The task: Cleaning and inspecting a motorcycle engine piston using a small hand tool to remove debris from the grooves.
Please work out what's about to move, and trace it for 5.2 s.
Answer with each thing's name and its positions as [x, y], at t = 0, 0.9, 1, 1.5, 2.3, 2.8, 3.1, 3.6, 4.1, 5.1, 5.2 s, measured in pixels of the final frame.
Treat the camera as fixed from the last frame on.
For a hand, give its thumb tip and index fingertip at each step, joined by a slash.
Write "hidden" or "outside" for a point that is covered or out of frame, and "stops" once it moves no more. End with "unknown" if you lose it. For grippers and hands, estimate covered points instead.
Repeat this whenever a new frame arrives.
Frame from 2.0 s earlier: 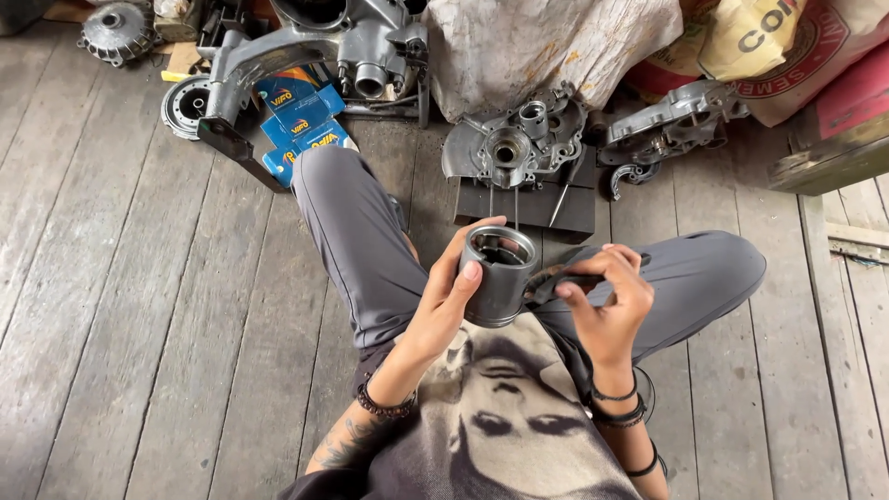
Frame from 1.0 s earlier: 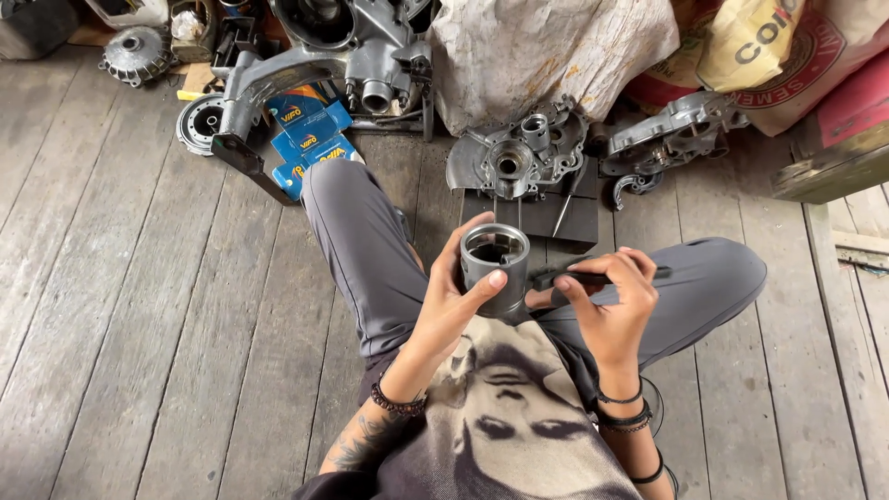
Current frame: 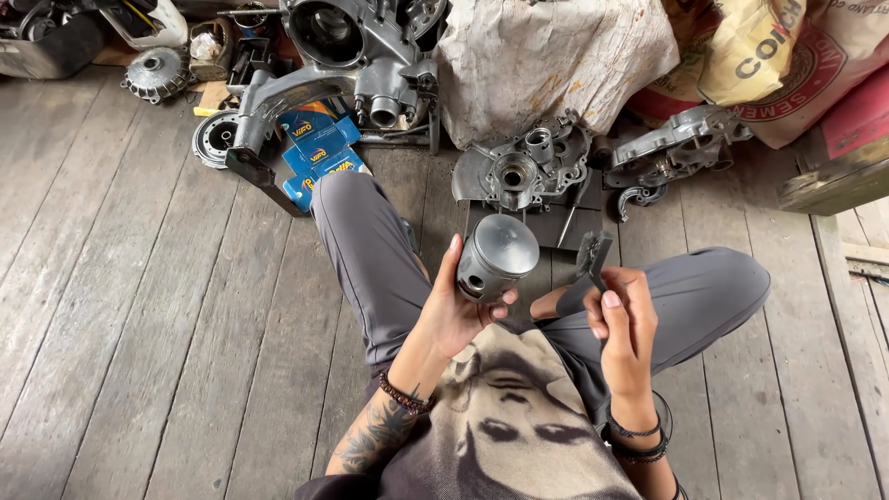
silver engine piston: [496, 258] [488, 275] [498, 288] [485, 277] [511, 289] [514, 298] [513, 297] [509, 293] [501, 299] [494, 284] [495, 288]
small black brush: [596, 274] [572, 310] [580, 285] [555, 315] [584, 284] [591, 303] [594, 298] [592, 297] [586, 296] [580, 302] [580, 282]
left hand: [455, 235]/[509, 262] [469, 260]/[488, 250] [478, 268]/[495, 259] [467, 267]/[485, 252] [508, 309]/[499, 253] [518, 335]/[500, 263] [525, 341]/[504, 256] [521, 338]/[504, 263] [512, 346]/[494, 274] [508, 332]/[481, 259] [512, 335]/[483, 264]
right hand: [612, 290]/[594, 279] [569, 309]/[569, 312] [579, 297]/[577, 297] [563, 318]/[563, 317] [587, 297]/[583, 305] [589, 303]/[587, 302] [594, 297]/[589, 298] [588, 306]/[585, 304] [585, 303]/[583, 299] [578, 307]/[574, 306] [580, 287]/[570, 284]

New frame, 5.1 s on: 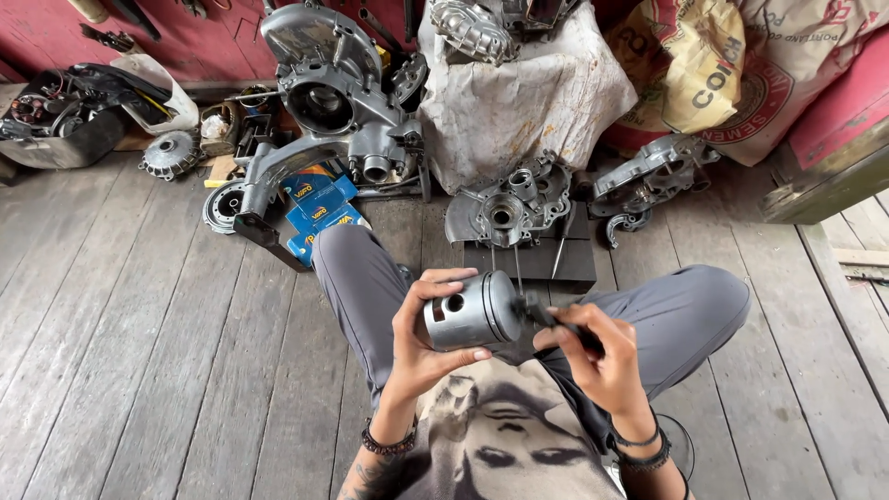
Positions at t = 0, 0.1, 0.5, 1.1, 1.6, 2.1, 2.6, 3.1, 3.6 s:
silver engine piston: [474, 312] [475, 317] [475, 316] [460, 313] [461, 314] [464, 316] [464, 322] [453, 309] [457, 317]
small black brush: [558, 324] [556, 305] [558, 307] [549, 330] [552, 336] [551, 309] [551, 318] [542, 342] [547, 309]
left hand: [490, 355]/[460, 291] [496, 358]/[463, 295] [488, 361]/[463, 292] [474, 359]/[450, 290] [476, 359]/[452, 292] [478, 362]/[454, 295] [479, 362]/[453, 296] [466, 355]/[442, 287] [467, 361]/[446, 291]
right hand: [556, 328]/[554, 328] [557, 310]/[548, 308] [557, 317]/[557, 317] [548, 335]/[545, 328] [550, 339]/[545, 329] [547, 319]/[547, 323] [548, 322]/[541, 316] [541, 344]/[539, 340] [547, 320]/[546, 322]

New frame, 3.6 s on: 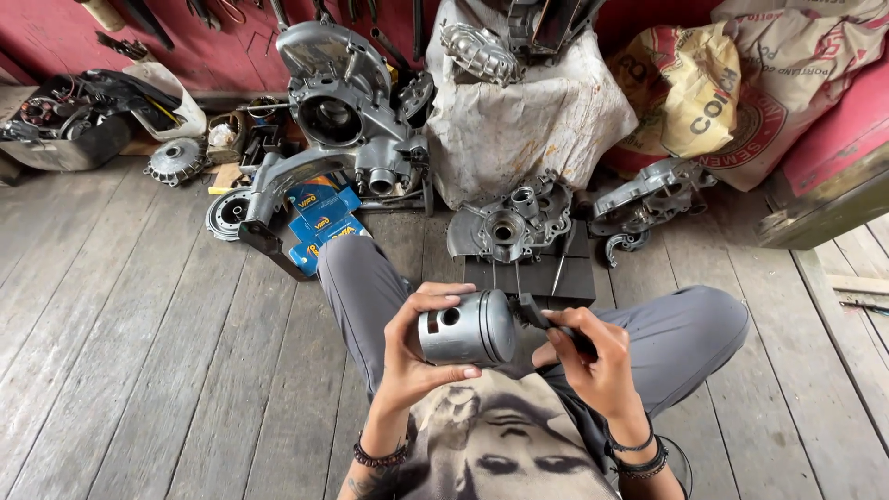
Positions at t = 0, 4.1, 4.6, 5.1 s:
silver engine piston: [467, 329] [450, 299] [448, 302] [452, 325]
small black brush: [553, 325] hidden hidden [471, 426]
left hand: [475, 373]/[456, 304] [430, 300]/[460, 277] [431, 303]/[459, 275] [479, 361]/[449, 277]

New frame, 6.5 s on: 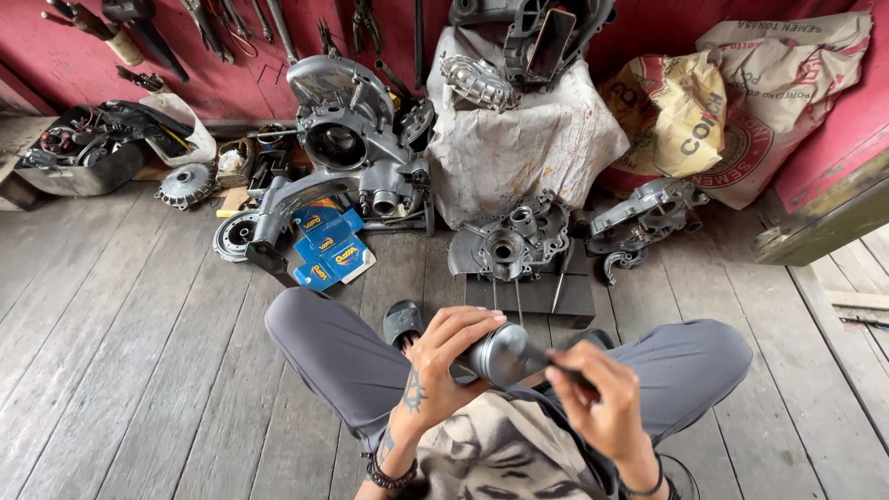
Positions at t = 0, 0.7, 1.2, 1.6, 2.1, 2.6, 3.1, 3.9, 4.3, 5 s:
small black brush: [550, 365] [536, 386] [552, 354] [550, 371] [544, 380] [549, 366] [533, 386] [544, 363] [551, 351] [545, 351]
left hand: [503, 364]/[502, 320] [495, 365]/[497, 316] [503, 364]/[498, 317] [501, 366]/[498, 317] [495, 365]/[496, 316] [495, 369]/[497, 317] [496, 365]/[496, 316] [495, 371]/[496, 317] [495, 372]/[493, 317] [487, 369]/[484, 314]
right hand: [550, 372]/[548, 371] [537, 388]/[548, 396] [548, 366]/[555, 374] [544, 372]/[550, 377] [540, 381]/[547, 383] [542, 371]/[549, 376] [534, 387]/[539, 387] [536, 369]/[541, 374] [543, 365]/[549, 369] [540, 368]/[549, 374]

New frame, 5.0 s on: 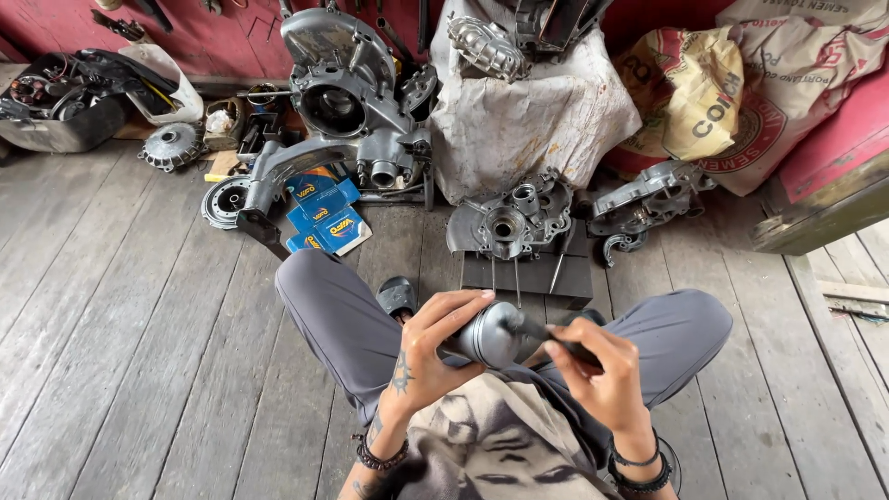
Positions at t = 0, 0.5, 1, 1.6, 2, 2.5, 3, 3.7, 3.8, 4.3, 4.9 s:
small black brush: [551, 337] [549, 360] [534, 372] [545, 362] [542, 367] [544, 364] [558, 332] [537, 371] [550, 350] [557, 337] [539, 371]
right hand: [545, 355]/[554, 361] [544, 362]/[547, 364] [534, 374]/[536, 370] [542, 363]/[553, 369] [544, 370]/[549, 370] [540, 367]/[545, 364] [553, 342]/[559, 342] [540, 375]/[544, 370] [548, 360]/[552, 357] [550, 351]/[554, 353] [540, 375]/[546, 372]

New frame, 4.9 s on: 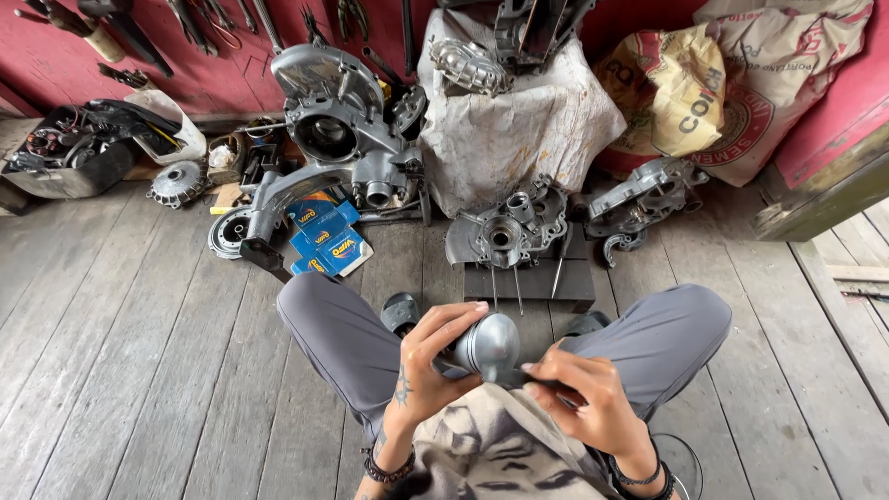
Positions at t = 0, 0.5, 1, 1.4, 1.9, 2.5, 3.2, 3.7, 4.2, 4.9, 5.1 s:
silver engine piston: [482, 344] [480, 346] [479, 348] [478, 347] [476, 344] [478, 345] [478, 349] [480, 346] [475, 342] [461, 327] [467, 329]
small black brush: [532, 378] [540, 372] [545, 344] [540, 350] [522, 373] [542, 342] [539, 332] [538, 365] [546, 336] [522, 355] [520, 357]
left hand: [496, 365]/[485, 311] [494, 364]/[484, 311] [487, 361]/[483, 313] [482, 360]/[480, 312] [483, 356]/[480, 312] [477, 359]/[491, 316] [478, 361]/[491, 317] [486, 356]/[489, 315] [485, 355]/[475, 308] [471, 346]/[458, 296] [470, 349]/[463, 299]
right hand: [533, 381]/[540, 378] [535, 374]/[538, 371] [542, 349]/[545, 349] [540, 357]/[548, 357] [529, 376]/[537, 374] [535, 345]/[535, 340] [537, 340]/[537, 337] [537, 366]/[545, 366] [543, 344]/[550, 344] [521, 358]/[522, 350] [527, 353]/[524, 346]

